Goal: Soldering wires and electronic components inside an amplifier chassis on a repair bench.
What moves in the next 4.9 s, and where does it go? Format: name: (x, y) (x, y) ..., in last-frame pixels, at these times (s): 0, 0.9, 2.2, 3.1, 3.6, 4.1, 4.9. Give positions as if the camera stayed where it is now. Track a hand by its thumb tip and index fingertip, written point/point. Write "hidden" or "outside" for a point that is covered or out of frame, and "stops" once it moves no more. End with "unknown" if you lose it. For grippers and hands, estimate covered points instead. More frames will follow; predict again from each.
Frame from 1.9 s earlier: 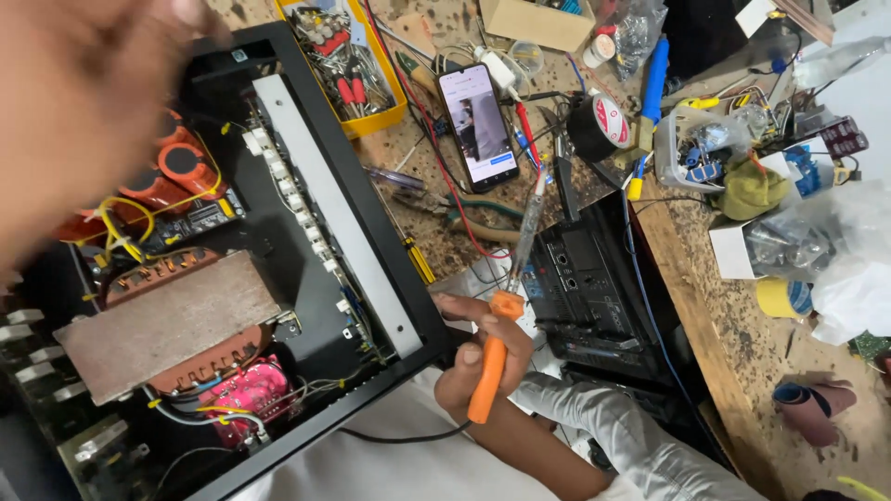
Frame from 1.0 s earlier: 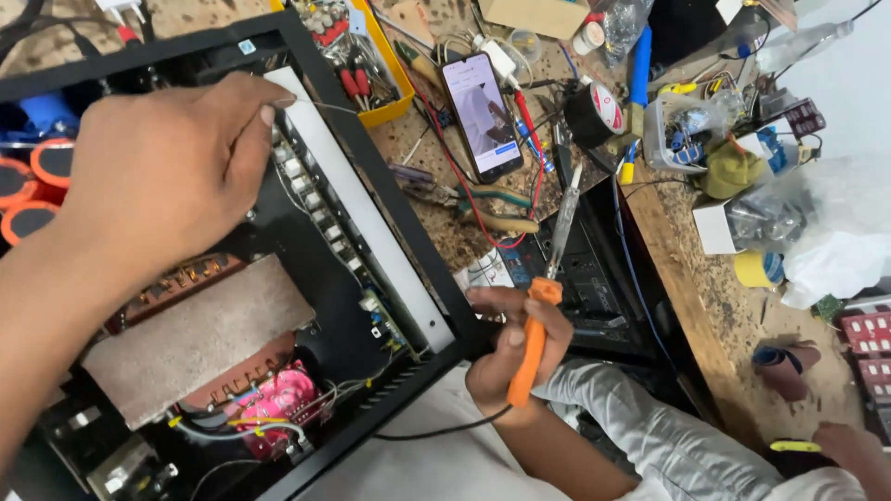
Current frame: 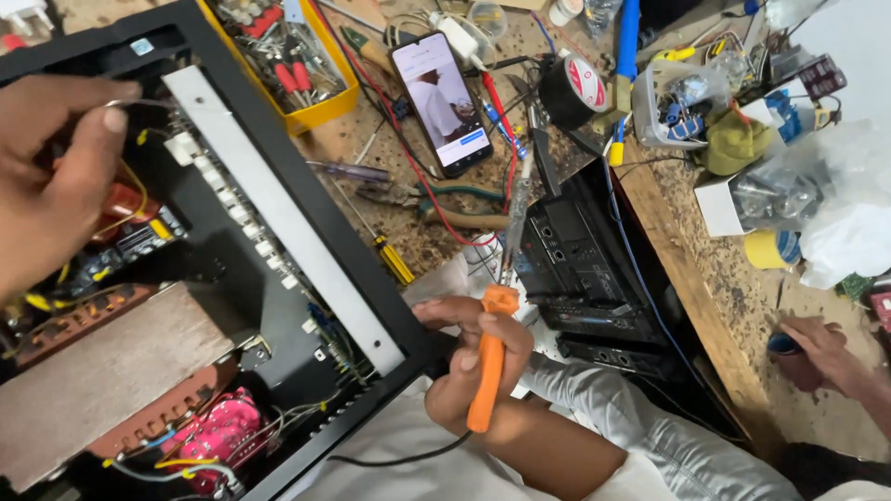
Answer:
orange-handled soldering iron: (500, 303) (510, 296) (403, 236) (353, 274) (216, 253) (186, 238) (177, 236)
strand of silver solder wire: (139, 102) (137, 102) outside outside outside outside outside
left hand: (109, 117)/(120, 89) (90, 128)/(97, 79) (275, 289)/(278, 269) (62, 110)/(63, 107) (96, 124)/(101, 123) (105, 125)/(111, 131) (101, 117)/(113, 133)
right hand: (469, 352)/(488, 321) (487, 349)/(501, 310) (351, 292)/(376, 275) (365, 302)/(359, 280) (221, 272)/(222, 261) (198, 266)/(175, 246) (190, 261)/(162, 252)

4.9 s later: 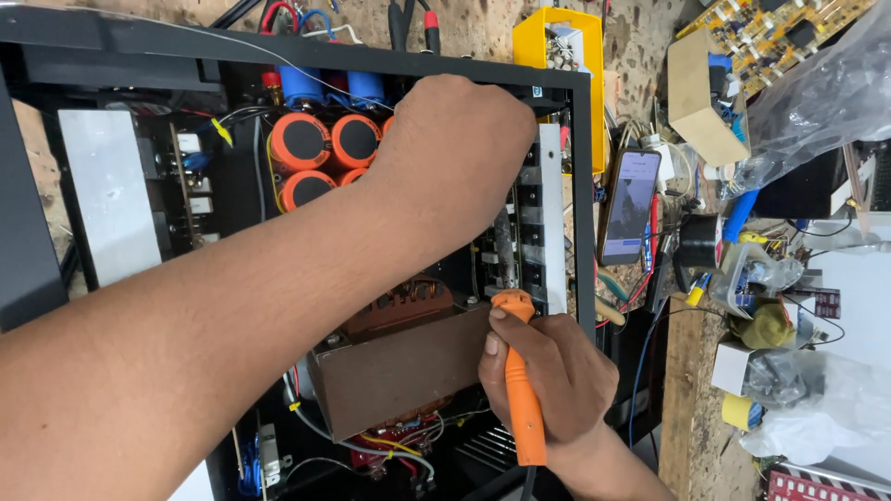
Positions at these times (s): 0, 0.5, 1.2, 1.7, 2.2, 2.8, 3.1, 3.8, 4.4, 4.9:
orange-handled soldering iron: (512, 308) (512, 304) (483, 298) (491, 300) (492, 298) stops
strand of silver solder wire: (258, 49) (259, 47) (249, 43) (245, 46) (221, 40) (241, 49) (263, 58) (287, 64) (284, 63) (275, 60)
left hand: (476, 149)/(473, 165) (479, 150)/(476, 163) (477, 150)/(476, 163) (485, 149)/(480, 160) (490, 150)/(486, 157) (486, 161)/(486, 161) (486, 168)/(484, 164) (490, 173)/(484, 164) (492, 170)/(484, 164) (483, 166)/(479, 170)
right hand: (501, 328)/(503, 320) (496, 325)/(503, 315) (449, 318)/(466, 315) (457, 319)/(472, 315) (458, 319)/(472, 312) (459, 324)/(477, 322) (465, 319)/(484, 320) (464, 318)/(490, 332) (459, 319)/(489, 338) (455, 318)/(484, 337)

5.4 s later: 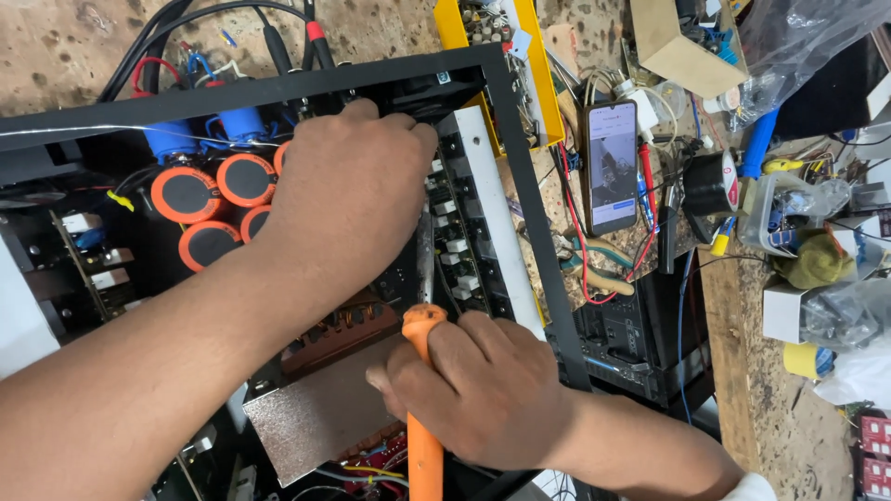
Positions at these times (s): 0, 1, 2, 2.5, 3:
orange-handled soldering iron: (425, 323) (430, 313) (439, 362) (448, 472) outside
strand of silver solder wire: (128, 128) (128, 127) (99, 121) hidden hidden
left hand: (395, 168)/(400, 163) (396, 166)/(394, 168) (403, 153)/(394, 160) outside outside
right hand: (386, 351)/(409, 355) (395, 337)/(418, 350) (398, 400)/(417, 386) outside outside

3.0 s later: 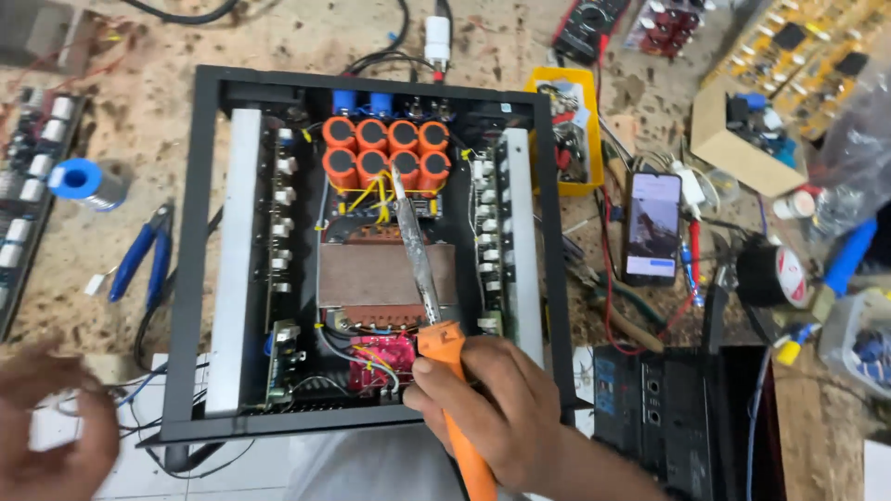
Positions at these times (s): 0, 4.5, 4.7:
orange-handled soldering iron: (441, 344) (78, 406) (225, 338)
right hand: (420, 377)/(422, 363) (136, 457)/(68, 494) (184, 359)/(154, 357)

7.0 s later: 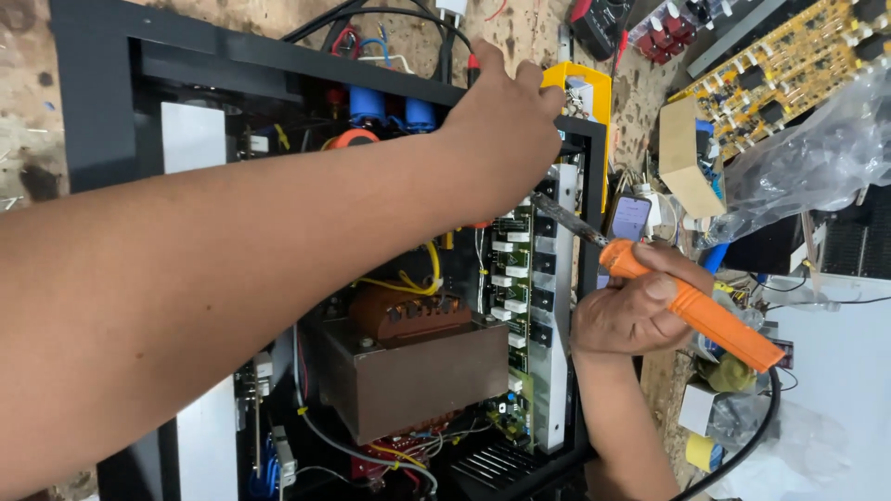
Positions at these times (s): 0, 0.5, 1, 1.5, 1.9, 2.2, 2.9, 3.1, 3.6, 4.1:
orange-handled soldering iron: (622, 259) (604, 245) (597, 241) (603, 242) (596, 242) (595, 241) (643, 278) (673, 285) (778, 386) outside
left hand: (500, 163)/(512, 133) (502, 177)/(521, 129) (504, 175)/(521, 128) (508, 169)/(518, 129) (507, 169)/(512, 131) (508, 166)/(509, 134) (495, 157)/(504, 134) (483, 157)/(492, 137) (454, 160)/(473, 172) (458, 161)/(472, 158)
right hand: (669, 284)/(652, 253) (639, 264)/(631, 239) (637, 262)/(623, 235) (653, 265)/(626, 247) (638, 270)/(611, 250) (633, 267)/(609, 250) (693, 335)/(664, 282) (722, 349)/(692, 293) (811, 468)/(793, 404) outside

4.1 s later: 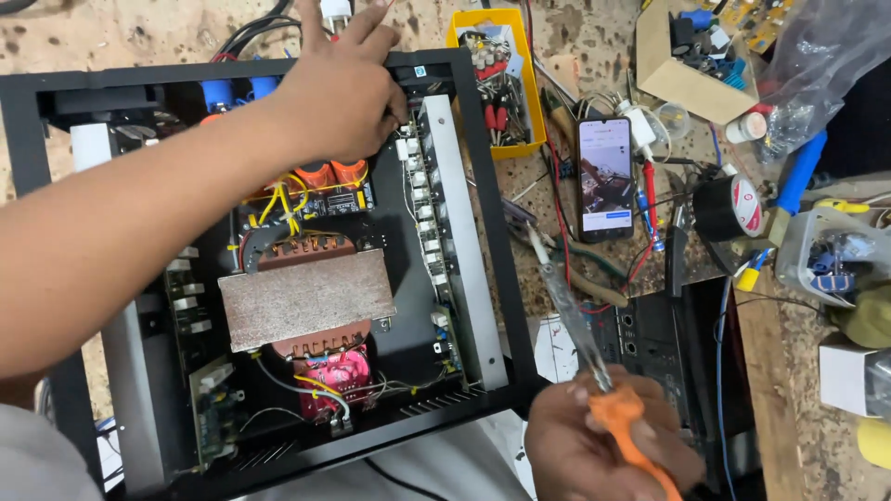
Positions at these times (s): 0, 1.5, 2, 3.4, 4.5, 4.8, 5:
orange-handled soldering iron: (617, 409) (608, 385) (618, 401) (665, 252) (702, 152) (686, 138) (682, 136)
left hand: (377, 116)/(392, 111) (389, 126)/(385, 121) (388, 133)/(385, 114) (392, 125)/(393, 117) (401, 123)/(404, 116) stops
right hand: (632, 411)/(663, 437) (640, 450)/(635, 400) (654, 484)/(642, 426) (621, 263)/(639, 260) (649, 180)/(673, 163) (626, 188)/(659, 151) (619, 188)/(655, 148)

